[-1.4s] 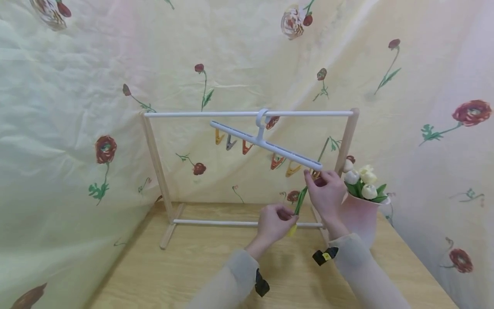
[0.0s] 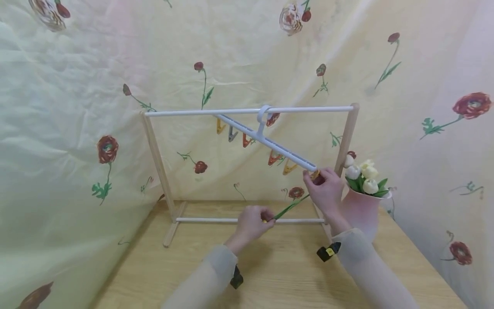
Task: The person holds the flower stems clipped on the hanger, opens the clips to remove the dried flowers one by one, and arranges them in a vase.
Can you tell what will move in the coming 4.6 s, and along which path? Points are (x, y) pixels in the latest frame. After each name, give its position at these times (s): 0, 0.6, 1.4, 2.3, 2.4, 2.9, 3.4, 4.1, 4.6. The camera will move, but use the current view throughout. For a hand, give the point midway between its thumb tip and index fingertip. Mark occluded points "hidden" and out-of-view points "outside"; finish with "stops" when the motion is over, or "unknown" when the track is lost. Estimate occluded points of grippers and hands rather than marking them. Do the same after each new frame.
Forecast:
yellow tulip with green stem: (289, 208) (276, 208) (273, 217) (271, 222) (270, 222) (272, 222) (278, 212) (314, 153) (358, 133)
left hand: (282, 221) (265, 220) (258, 223) (255, 223) (255, 223) (260, 223) (262, 220) (302, 217) (324, 215)
right hand: (316, 176) (319, 175) (316, 190) (285, 223) (285, 224) (289, 224) (301, 212) (337, 168) (368, 148)

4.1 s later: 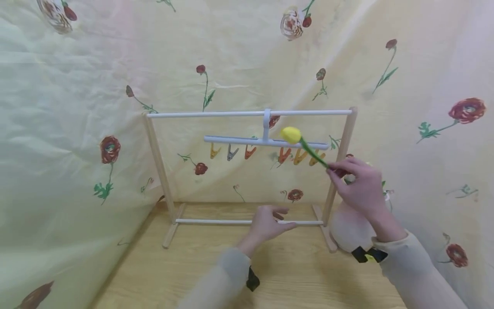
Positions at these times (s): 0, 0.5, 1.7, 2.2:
yellow tulip with green stem: (314, 155) (357, 136) (360, 155) hidden
left hand: (302, 218) (324, 216) (362, 210) unknown
right hand: (337, 170) (367, 151) (367, 168) unknown

